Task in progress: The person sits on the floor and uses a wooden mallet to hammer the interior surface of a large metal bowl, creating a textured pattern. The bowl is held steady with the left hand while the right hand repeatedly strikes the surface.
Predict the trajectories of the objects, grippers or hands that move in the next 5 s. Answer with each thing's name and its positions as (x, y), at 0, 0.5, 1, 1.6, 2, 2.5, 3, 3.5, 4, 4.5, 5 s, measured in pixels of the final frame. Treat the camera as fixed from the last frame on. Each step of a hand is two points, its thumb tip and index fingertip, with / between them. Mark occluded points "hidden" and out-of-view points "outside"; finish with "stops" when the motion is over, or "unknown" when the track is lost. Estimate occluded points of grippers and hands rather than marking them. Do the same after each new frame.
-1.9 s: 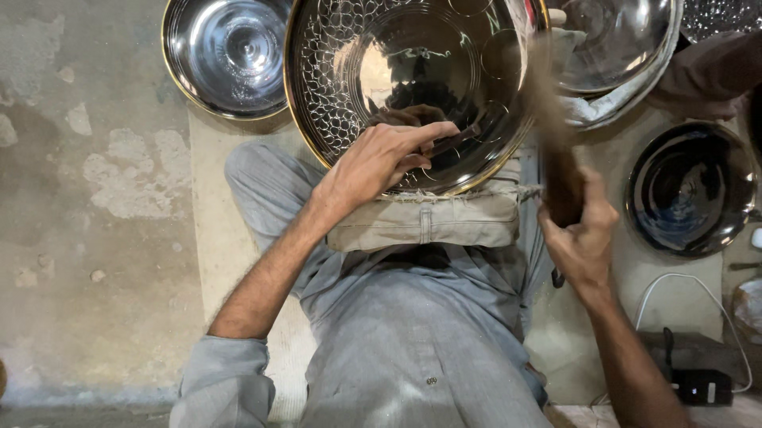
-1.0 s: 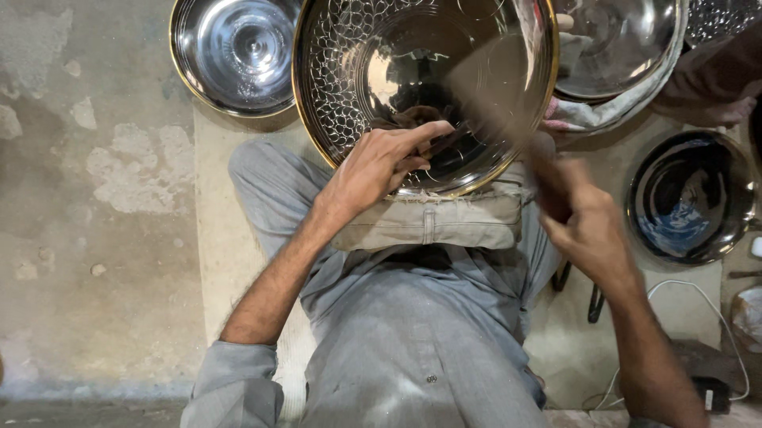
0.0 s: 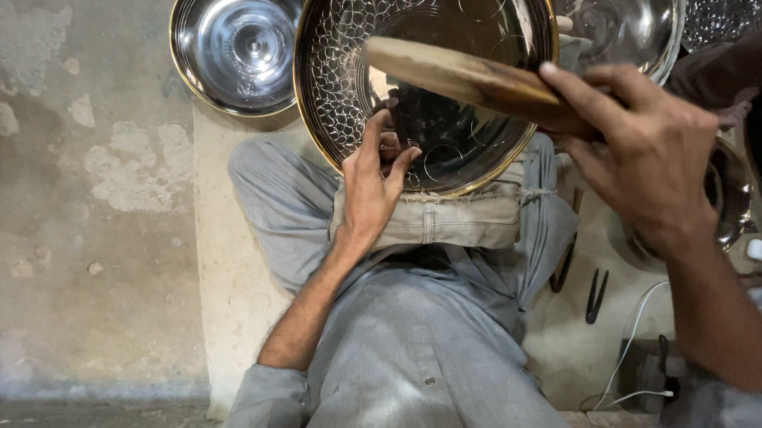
wooden mallet: (488, 86) (495, 86) (492, 95) (488, 93) (476, 82) (486, 85) (522, 125) (537, 164) (560, 181) (571, 209) (610, 123)
small metal punch: (396, 122) (395, 129) (417, 130) (408, 121) (408, 126) (430, 124) (450, 131) (456, 137) (461, 156) (462, 164) (455, 140)
left hand: (416, 148)/(394, 108) (416, 150)/(396, 111) (419, 155)/(412, 108) (418, 144)/(401, 101) (415, 145)/(399, 104) (422, 150)/(429, 104) (435, 160)/(452, 111) (430, 162)/(458, 118) (433, 166)/(474, 142) (433, 167)/(470, 152) (412, 155)/(456, 119)
right hand: (564, 141)/(556, 76) (547, 131)/(518, 60) (568, 133)/(540, 78) (553, 131)/(532, 74) (538, 114)/(519, 58) (557, 129)/(536, 69) (572, 178)/(577, 123) (556, 227)/(575, 173) (543, 223)/(583, 184) (546, 212)/(583, 194) (559, 189)/(605, 143)

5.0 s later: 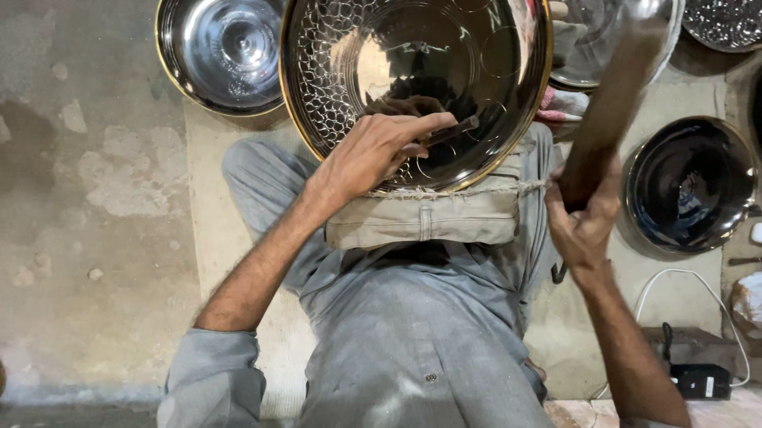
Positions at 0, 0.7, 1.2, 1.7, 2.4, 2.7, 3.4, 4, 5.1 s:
wooden mallet: (610, 109) (566, 90) (545, 89) (530, 116) (481, 59) (454, 50) (485, 74) (586, 108) (510, 190)
small metal punch: (451, 132) (433, 120) (433, 120) (409, 107) (395, 104) (401, 105) (424, 108) (447, 124) (461, 155)
left hand: (409, 149)/(452, 111) (422, 151)/(432, 103) (422, 153)/(433, 106) (404, 129)/(411, 92) (417, 130)/(397, 79) (415, 131)/(394, 83) (425, 137)/(432, 88) (429, 148)/(458, 100) (428, 140)/(469, 141)
right hand: (558, 179)/(605, 130) (572, 151)/(595, 84) (568, 156)/(587, 88) (574, 169)/(567, 102) (566, 96)/(552, 40) (548, 85)/(518, 27) (550, 114)/(544, 62) (558, 164)/(586, 132) (498, 261)/(520, 232)

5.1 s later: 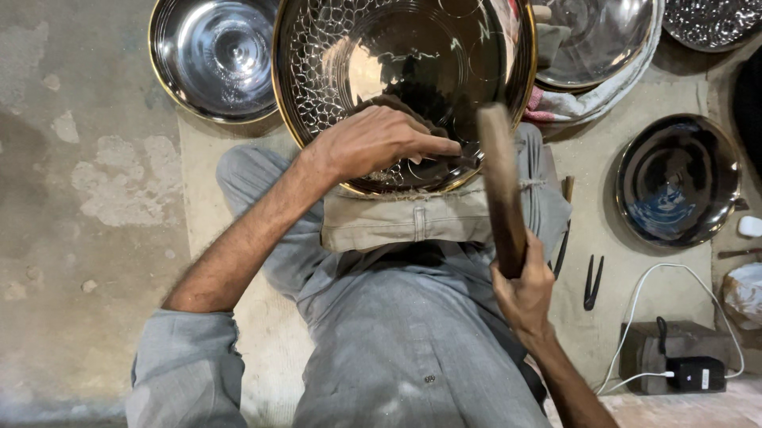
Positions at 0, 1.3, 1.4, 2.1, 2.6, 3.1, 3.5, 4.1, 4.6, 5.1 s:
wooden mallet: (504, 190) (536, 68) (490, 70) (506, 55) (516, 64) (440, 57) (485, 26) (472, 75) (523, 104) (518, 140)
small metal punch: (454, 157) (415, 108) (415, 109) (406, 111) (392, 97) (389, 101) (387, 98) (408, 108) (434, 123) (445, 142)
left hand: (421, 143)/(462, 143) (410, 139)/(411, 93) (407, 140)/(409, 91) (398, 144)/(402, 98) (398, 125)/(382, 79) (405, 123)/(384, 78) (403, 125)/(378, 79) (414, 130)/(419, 86) (418, 144)/(447, 106) (416, 151)/(452, 130)
right hand: (494, 261)/(515, 232) (540, 130)/(562, 62) (535, 162)/(529, 93) (527, 117)/(537, 54) (527, 136)/(549, 81) (534, 94)/(516, 35) (518, 71)/(499, 1) (544, 114)/(532, 68) (558, 158)/(569, 115) (540, 154)/(557, 134)

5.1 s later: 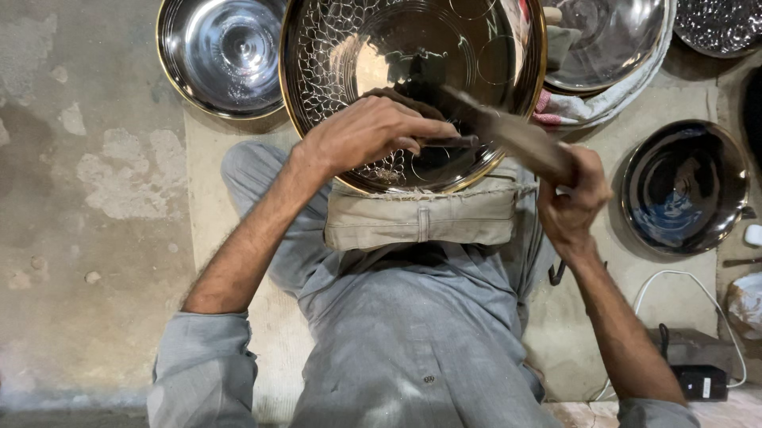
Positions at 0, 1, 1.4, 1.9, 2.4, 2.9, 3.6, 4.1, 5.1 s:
wooden mallet: (524, 143) (536, 50) (475, 68) (485, 44) (482, 40) (518, 84) (506, 94) (500, 90) (519, 111)
small metal punch: (450, 143) (407, 98) (385, 103) (391, 96) (399, 93) (424, 104) (422, 106) (409, 96) (428, 106)
left hand: (421, 151)/(457, 131) (408, 124)/(411, 76) (401, 126)/(386, 78) (400, 124)/(384, 77) (405, 123)/(392, 74) (416, 131)/(433, 81) (414, 130)/(430, 86) (410, 124)/(410, 77) (421, 130)/(437, 83)
right hand: (546, 157)/(564, 137) (562, 101)/(569, 41) (540, 110)/(520, 47) (557, 88)/(545, 29) (542, 74)/(528, 23) (562, 126)/(568, 76) (554, 128)/(560, 86) (567, 138)/(548, 84) (570, 159)/(559, 103)

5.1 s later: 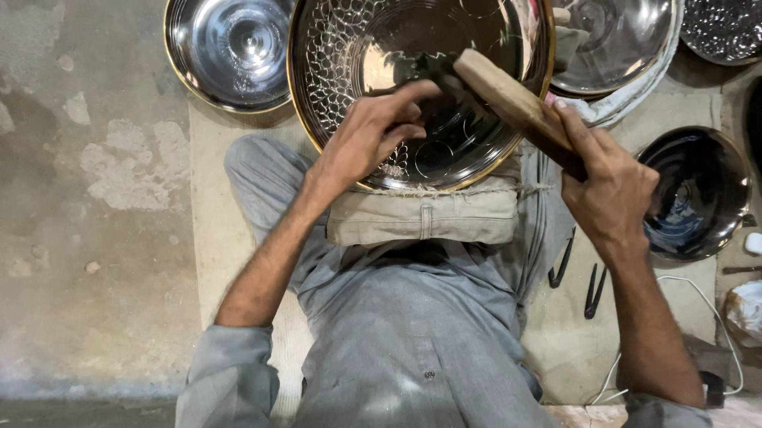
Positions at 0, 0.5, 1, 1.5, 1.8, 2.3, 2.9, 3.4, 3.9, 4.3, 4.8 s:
wooden mallet: (524, 113) (512, 67) (499, 72) (512, 93) (538, 105) (527, 134) (557, 151) (574, 114) (586, 100) (557, 104) (554, 107)
small metal punch: (433, 105) (415, 93) (418, 101) (436, 109) (444, 115) (453, 126) (441, 99) (459, 91) (467, 107) (470, 108) (474, 107)
left hand: (425, 129)/(442, 82) (428, 123)/(415, 69) (423, 121)/(430, 70) (430, 135)/(445, 85) (427, 142)/(449, 94) (434, 147)/(466, 103) (436, 120)/(455, 80) (454, 125)/(470, 69) (455, 136)/(478, 86) stops
right hand: (573, 162)/(564, 106) (561, 130)/(572, 70) (577, 113)/(553, 54) (572, 135)/(563, 81) (566, 170)/(582, 109) (561, 184)/(565, 133) (561, 196)/(585, 141) (556, 188)/(599, 137) (587, 159)/(619, 110) (602, 156)/(604, 97) (593, 156)/(602, 97)

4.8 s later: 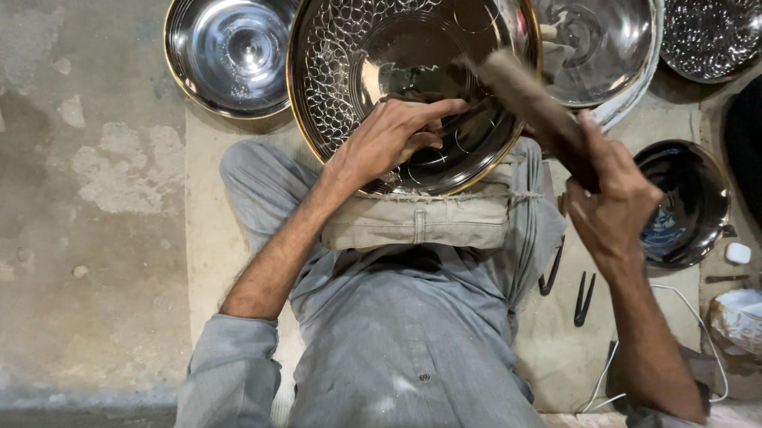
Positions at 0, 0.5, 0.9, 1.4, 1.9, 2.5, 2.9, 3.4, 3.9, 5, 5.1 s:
wooden mallet: (543, 119) (555, 125) (569, 119) (542, 130) (543, 130) (500, 73) (537, 100) (554, 153) (568, 184) (496, 217) (527, 240)
small metal punch: (467, 118) (457, 119) (447, 104) (457, 126) (454, 123) (411, 106) (444, 115) (460, 130) (461, 140) (456, 168) (460, 172)
left hand: (445, 145)/(474, 93) (443, 145)/(466, 97) (439, 132)/(456, 83) (440, 148)/(477, 107) (432, 145)/(459, 102) (418, 129)/(413, 80) (436, 138)/(451, 93) (434, 155)/(467, 113) (434, 157)/(470, 118) (435, 154)/(469, 154) (437, 151)/(473, 156)
right hand: (581, 166)/(588, 110) (578, 177)/(595, 118) (561, 195)/(599, 135) (548, 194)/(577, 147) (561, 186)/(573, 129) (577, 125)/(560, 74) (542, 183)/(575, 107) (512, 231)/(560, 192) (509, 241)/(558, 215) (470, 273)/(499, 254) (479, 269)/(518, 255)

